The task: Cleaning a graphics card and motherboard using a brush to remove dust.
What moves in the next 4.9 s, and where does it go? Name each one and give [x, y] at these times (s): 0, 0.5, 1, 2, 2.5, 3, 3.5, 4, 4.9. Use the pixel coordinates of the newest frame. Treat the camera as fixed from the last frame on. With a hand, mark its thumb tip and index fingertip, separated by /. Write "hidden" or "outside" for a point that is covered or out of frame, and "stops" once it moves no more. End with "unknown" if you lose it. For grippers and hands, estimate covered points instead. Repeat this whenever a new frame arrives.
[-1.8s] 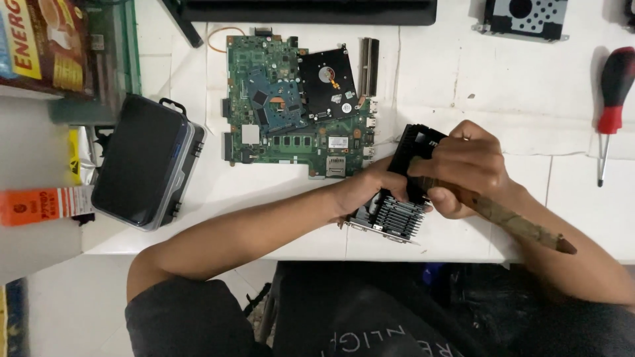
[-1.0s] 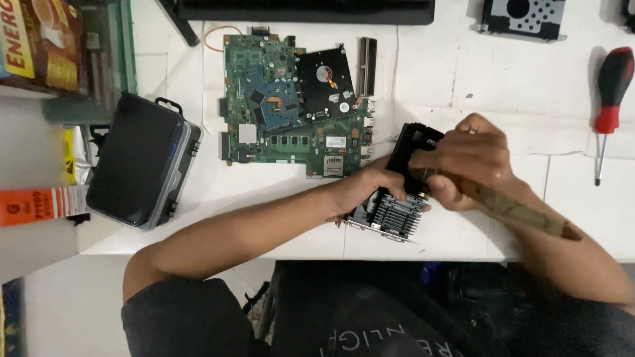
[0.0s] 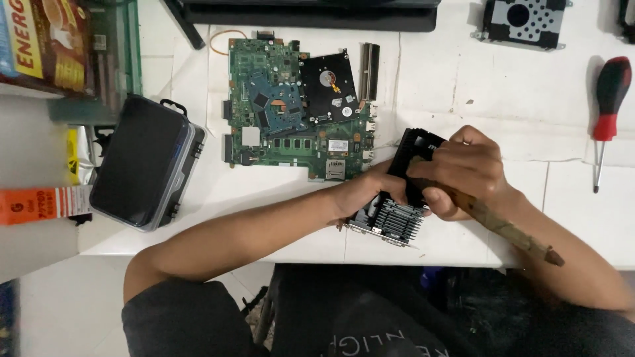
wooden-handled paintbrush: [482, 212] [494, 200] [484, 208] [486, 204] [485, 206] [481, 208] stops
left hand: [418, 186]/[423, 196] [406, 200]/[420, 193] [414, 200]/[433, 187] [412, 200]/[430, 185] [409, 195]/[424, 185] [408, 196]/[423, 185] [409, 196]/[424, 186] [409, 197]/[428, 183] [409, 203]/[428, 181]
right hand: [426, 189]/[412, 177] [439, 181]/[419, 172] [428, 188]/[414, 176] [430, 189]/[416, 176] [429, 187]/[414, 176] [424, 187]/[411, 173] stops

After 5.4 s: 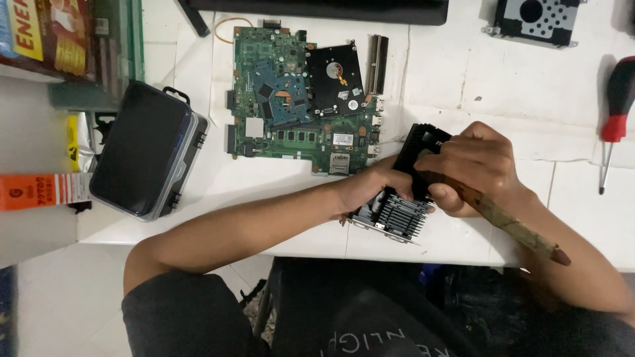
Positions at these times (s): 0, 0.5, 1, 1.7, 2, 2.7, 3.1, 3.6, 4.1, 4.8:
left hand: [416, 182]/[432, 176] [418, 198]/[435, 179] [414, 196]/[424, 183] [414, 195]/[425, 178] [413, 195]/[424, 178] [414, 196]/[423, 186] [414, 195]/[426, 178] stops

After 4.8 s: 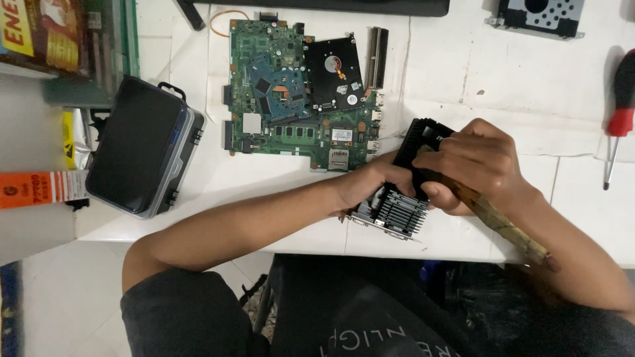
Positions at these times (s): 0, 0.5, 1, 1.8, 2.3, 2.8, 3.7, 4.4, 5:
left hand: [414, 192]/[423, 174] [414, 189]/[420, 172] [415, 189]/[421, 173] [417, 189]/[417, 179] [416, 188]/[418, 178] [417, 188]/[417, 181] [411, 178]/[421, 191] [416, 188]/[417, 182] [415, 187]/[420, 191]

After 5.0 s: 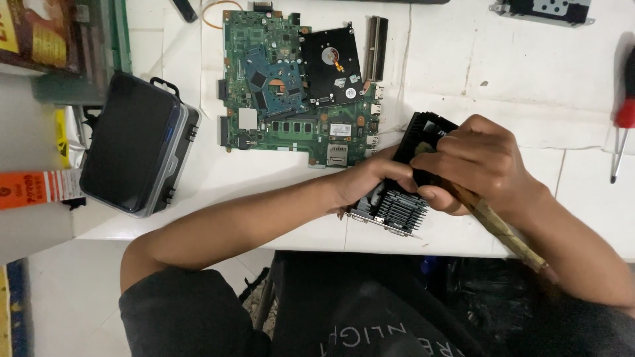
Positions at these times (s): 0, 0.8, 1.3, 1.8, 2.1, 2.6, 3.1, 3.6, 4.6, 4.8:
wooden-handled paintbrush: [482, 209] [482, 210] [482, 209] [482, 208] [482, 209] [495, 197] [503, 196] [496, 190] [507, 185] [514, 188]
left hand: [416, 183]/[421, 187] [416, 183]/[421, 181] [416, 184]/[417, 180] [416, 183]/[417, 178] [416, 182]/[420, 185] [418, 183]/[414, 171] [418, 191]/[433, 173] [414, 189]/[429, 168] [409, 185]/[407, 193] [409, 188]/[411, 183]
right hand: [423, 182]/[417, 167] [424, 182]/[418, 165] [424, 183]/[417, 166] [424, 182]/[416, 164] [424, 186]/[419, 166] [434, 171]/[424, 160] [441, 179]/[427, 164] [439, 171]/[425, 152] [455, 166]/[434, 145] [459, 174]/[433, 153]

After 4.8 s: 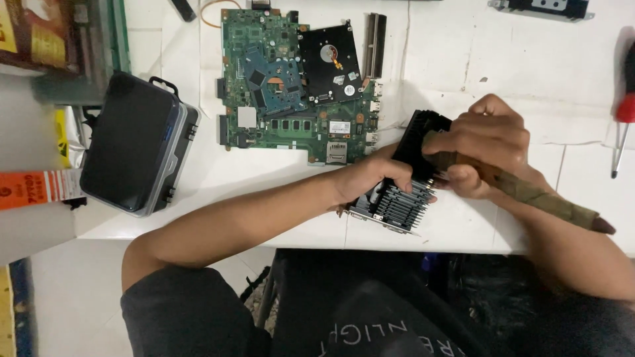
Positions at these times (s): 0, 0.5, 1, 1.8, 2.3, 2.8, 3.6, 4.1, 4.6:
wooden-handled paintbrush: [512, 184] [504, 188] [502, 189] [499, 189] [495, 190] [483, 196] [474, 205] [474, 204] [484, 195]
left hand: [408, 185]/[410, 181] [410, 184]/[402, 187] [412, 185]/[398, 184] [412, 185]/[406, 181] [413, 185]/[431, 171] [412, 187]/[418, 173] [414, 175]/[412, 180] [413, 177]/[415, 169] [411, 187]/[414, 169]
right hand: [457, 171]/[431, 150] [451, 172]/[428, 153] [448, 173]/[426, 152] [444, 173]/[425, 152] [438, 175]/[423, 154] [427, 183]/[420, 159] [413, 186]/[416, 165] [414, 187]/[416, 164] [423, 168]/[421, 159]

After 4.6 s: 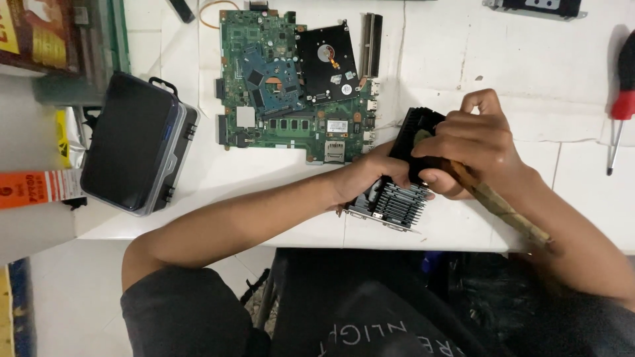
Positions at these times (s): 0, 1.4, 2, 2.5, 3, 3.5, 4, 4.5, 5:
black MSI graphics card: [401, 170] [407, 160] [407, 162] [411, 170] [407, 166] [405, 172] [404, 182] [408, 183] [409, 184]
wooden-handled paintbrush: [480, 190] [521, 140] [521, 145] [555, 153] [513, 202] [534, 173] [523, 188] [512, 206] [521, 169]
left hand: [408, 184]/[411, 166] [402, 189]/[405, 175] [406, 187]/[413, 165] [403, 196]/[448, 149] [412, 175]/[420, 158] [406, 181]/[413, 160] [416, 143]/[438, 174] [414, 132]/[422, 167] [430, 152]/[446, 155]
right hand: [419, 164]/[417, 155] [538, 103]/[473, 119] [538, 111]/[471, 117] [564, 119]/[516, 117] [479, 187]/[425, 169] [510, 155]/[467, 143] [518, 188]/[454, 164] [491, 202]/[436, 170] [531, 184]/[452, 147]

